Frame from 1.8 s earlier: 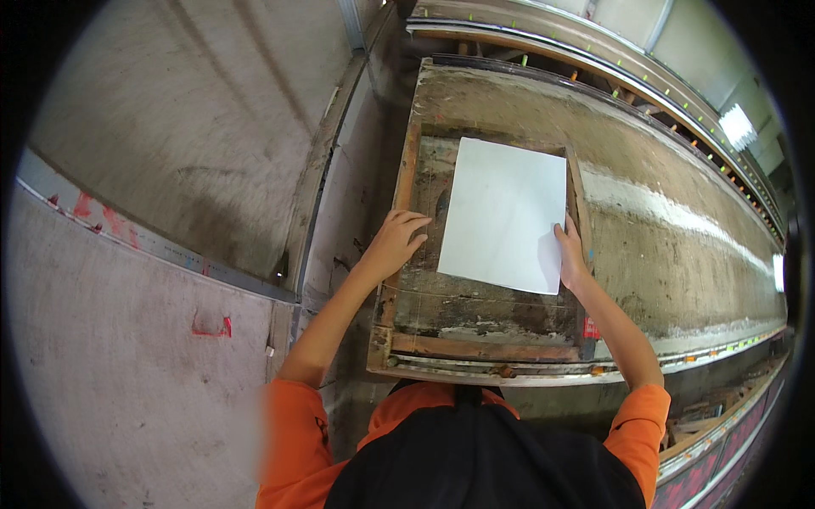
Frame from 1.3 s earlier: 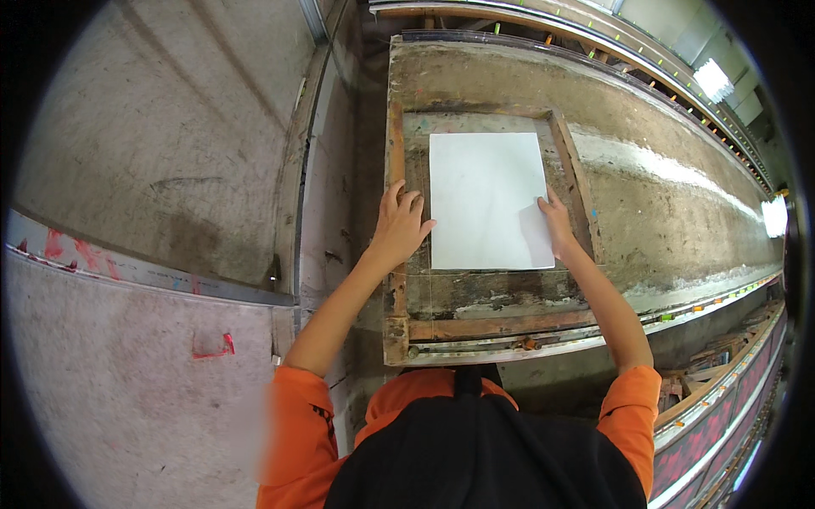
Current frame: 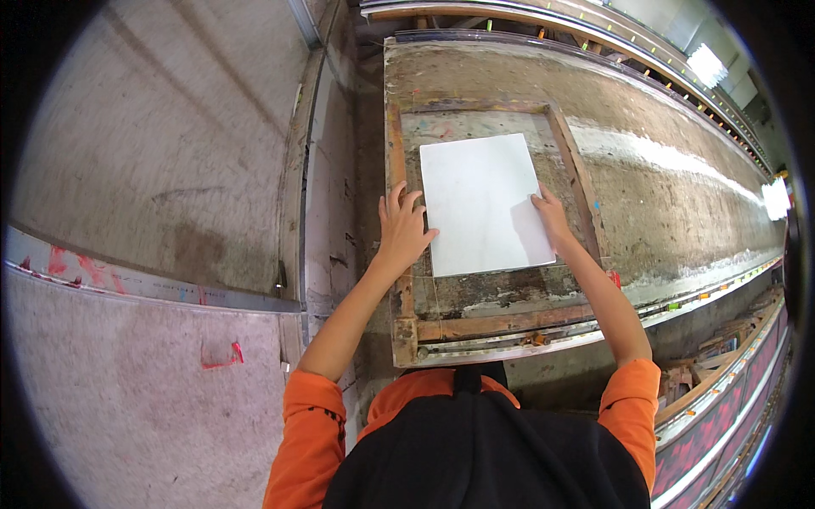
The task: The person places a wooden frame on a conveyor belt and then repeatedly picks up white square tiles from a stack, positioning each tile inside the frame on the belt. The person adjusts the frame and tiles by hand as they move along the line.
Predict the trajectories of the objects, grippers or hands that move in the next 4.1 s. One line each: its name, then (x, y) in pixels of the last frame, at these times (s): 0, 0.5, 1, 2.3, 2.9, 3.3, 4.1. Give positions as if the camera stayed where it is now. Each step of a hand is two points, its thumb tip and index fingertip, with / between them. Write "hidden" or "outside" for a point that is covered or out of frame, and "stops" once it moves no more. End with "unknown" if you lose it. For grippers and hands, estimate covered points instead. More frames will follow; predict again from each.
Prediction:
left hand: (436, 233)/(421, 212) (433, 234)/(419, 212) (431, 234)/(418, 214) (474, 158)/(444, 133) (459, 180)/(432, 153) (451, 167)/(431, 158) (461, 144)/(431, 123)
right hand: (532, 197)/(532, 184) (527, 200)/(534, 184) (525, 207)/(537, 187) (489, 156)/(494, 132) (502, 177)/(509, 151) (509, 165)/(509, 144) (492, 138)/(500, 120)

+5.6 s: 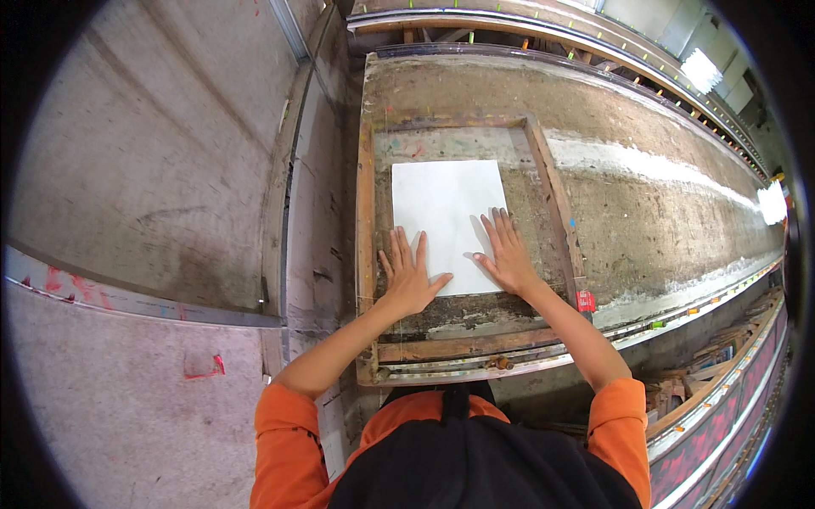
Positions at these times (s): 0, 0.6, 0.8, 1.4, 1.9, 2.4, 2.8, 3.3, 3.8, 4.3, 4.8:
wooden frame: (463, 232) (461, 230) (464, 222) (569, 173) (579, 214) (598, 215) (598, 217) (599, 222) (598, 223) (595, 218) (596, 216)
left hand: (448, 276)/(416, 234) (377, 258)/(344, 227) (375, 255)/(347, 219) (498, 215)/(475, 179) (531, 242)/(518, 219) (554, 238)/(546, 218) (556, 238)/(551, 220) (556, 244)/(544, 209) (549, 244)/(543, 207) (550, 254)/(543, 221) (548, 249)/(550, 220)
right hand: (475, 256)/(487, 215) (548, 236)/(568, 204) (551, 231)/(568, 206) (635, 191)/(647, 166) (629, 225)/(641, 203) (645, 227)/(656, 206) (647, 229)/(659, 209) (650, 241)/(664, 215) (646, 239)/(658, 212) stops

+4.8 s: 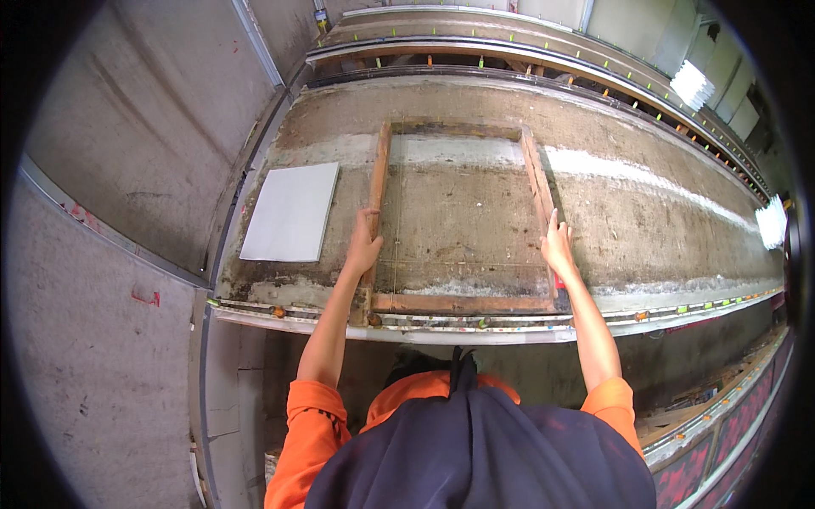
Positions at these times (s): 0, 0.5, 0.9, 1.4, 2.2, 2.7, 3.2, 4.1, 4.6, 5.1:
wooden frame: (461, 213) (462, 215) (459, 213) (613, 226) stops
left hand: (377, 238)/(374, 209) (381, 239)/(376, 206) (389, 250)/(390, 223) (559, 286)/(566, 253) (644, 369)/(654, 365) (678, 360)/(682, 354) (696, 341)/(699, 338) (751, 327)/(752, 325) (776, 315)/(777, 312) (783, 270)/(783, 264)
right hand: (543, 240)/(558, 211) (547, 251)/(558, 213) (551, 249)/(556, 214) (589, 293)/(600, 276) (657, 402)/(665, 399) (679, 391)/(682, 390) (700, 376)/(700, 375) (746, 353)/(745, 351) (765, 339)/(764, 338) (785, 300)/(785, 298)

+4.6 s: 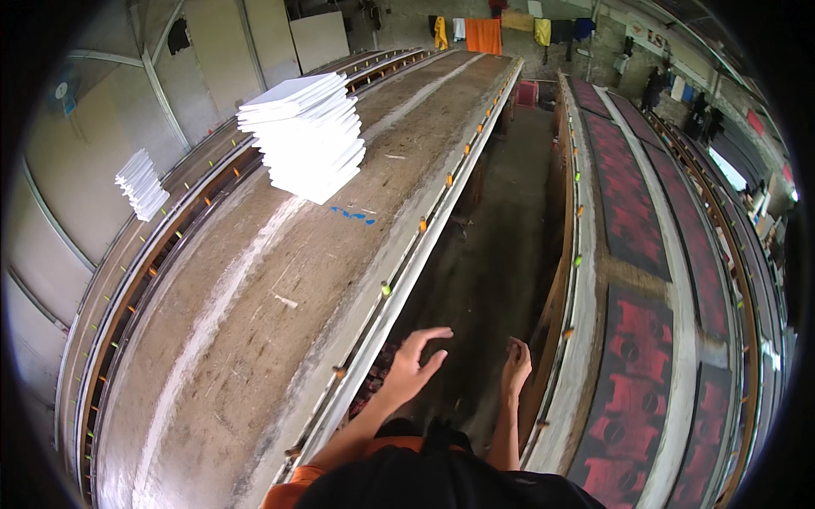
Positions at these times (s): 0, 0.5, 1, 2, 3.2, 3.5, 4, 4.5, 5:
white square tile: (293, 92) (293, 92) (293, 92) (291, 74) outside outside hidden hidden hidden
left hand: (443, 353)/(443, 332) (346, 210)/(337, 193) (301, 131)/(280, 122) (281, 94)/(272, 101) outside outside unknown
right hand: (514, 343)/(511, 337) (483, 178)/(477, 175) (354, 78)/(350, 74) (332, 71)/(320, 71) outside outside unknown

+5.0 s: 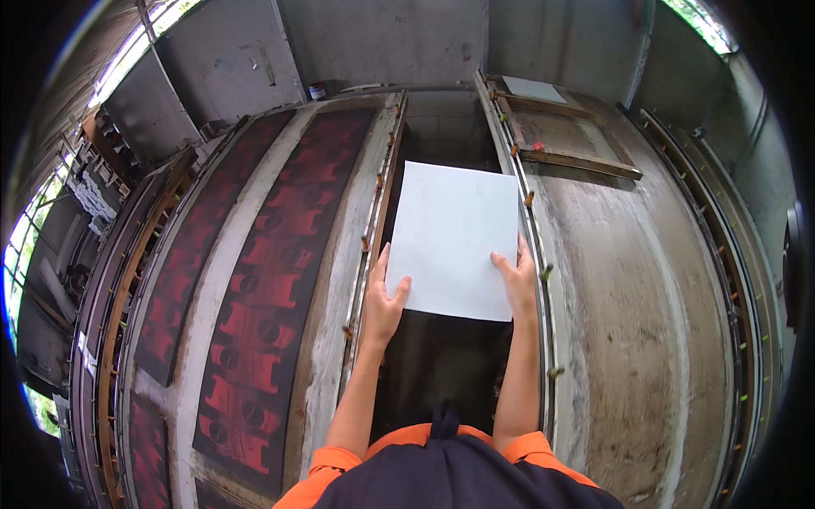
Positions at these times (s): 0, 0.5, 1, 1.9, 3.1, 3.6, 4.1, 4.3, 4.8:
white square tile: (455, 239) (459, 133) (478, 77) (584, 123) hidden (564, 151) stops
left hand: (406, 276)/(388, 246) (431, 145)/(405, 134) (460, 85)/(446, 82) (545, 100)/(556, 100) (547, 125)/(554, 124) stops
right hand: (494, 255)/(511, 231) (488, 145)/(500, 138) (501, 80)/(509, 78) (590, 125)/(609, 142) unknown

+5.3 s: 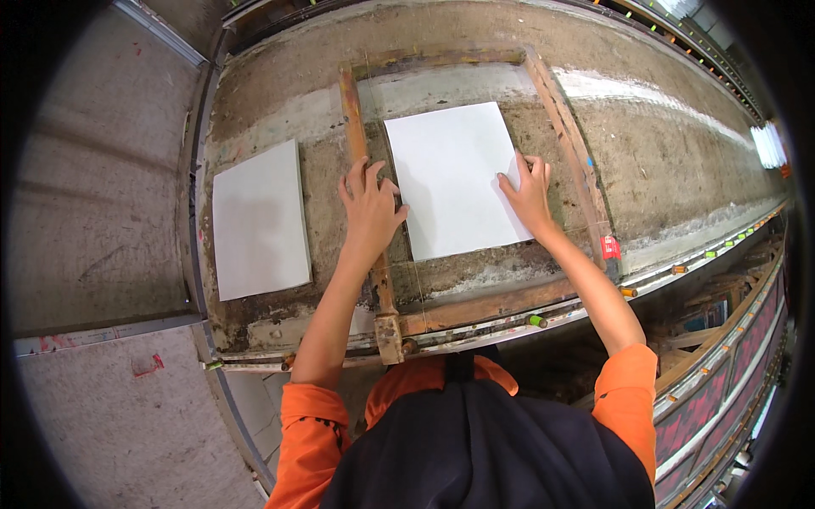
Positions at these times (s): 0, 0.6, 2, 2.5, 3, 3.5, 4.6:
left hand: (403, 209)/(392, 197) (400, 206)/(391, 193) (448, 156)/(436, 119) (454, 152)/(401, 120) (469, 226)/(462, 182) (431, 179)/(411, 151) (406, 202)/(371, 166)
right hand: (500, 177)/(517, 152) (498, 180)/(517, 154) (457, 146)/(443, 114) (463, 126)/(483, 91) (478, 212)/(477, 171) (508, 178)/(508, 151) (562, 164)/(574, 135)

